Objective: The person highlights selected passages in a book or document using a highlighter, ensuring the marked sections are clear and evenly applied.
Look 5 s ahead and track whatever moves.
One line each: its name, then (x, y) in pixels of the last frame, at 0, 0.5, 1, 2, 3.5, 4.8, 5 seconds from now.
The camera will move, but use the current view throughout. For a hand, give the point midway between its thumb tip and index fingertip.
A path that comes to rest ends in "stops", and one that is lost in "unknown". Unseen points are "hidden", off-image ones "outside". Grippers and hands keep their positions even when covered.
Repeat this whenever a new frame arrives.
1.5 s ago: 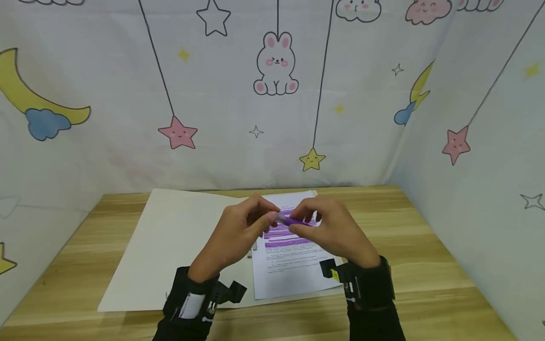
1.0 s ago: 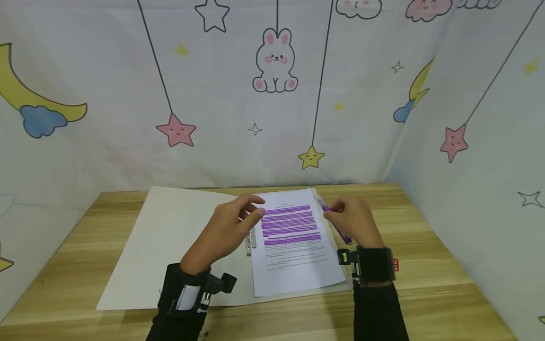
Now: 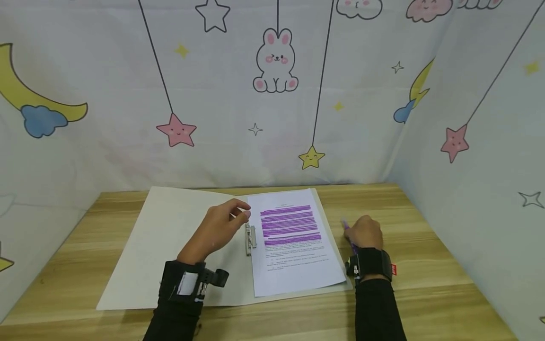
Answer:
cream folder with metal clip: (223, 252) (223, 252) (227, 248) (236, 242) (282, 236) stops
left hand: (245, 210) (227, 204) (141, 221) (141, 203) (259, 233) stops
right hand: (344, 233) (343, 232) (323, 227) (322, 229) (319, 226) (314, 227) (312, 228)

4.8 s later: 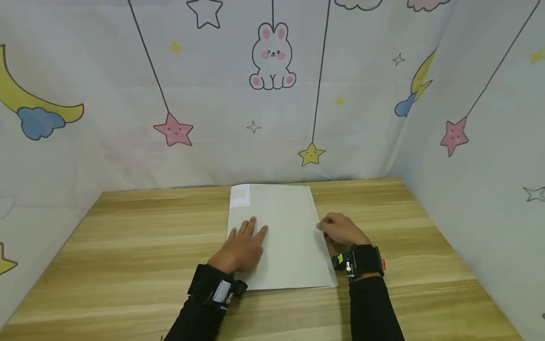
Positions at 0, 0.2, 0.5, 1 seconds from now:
right hand: (314, 225) (313, 226) (313, 227) (317, 207)

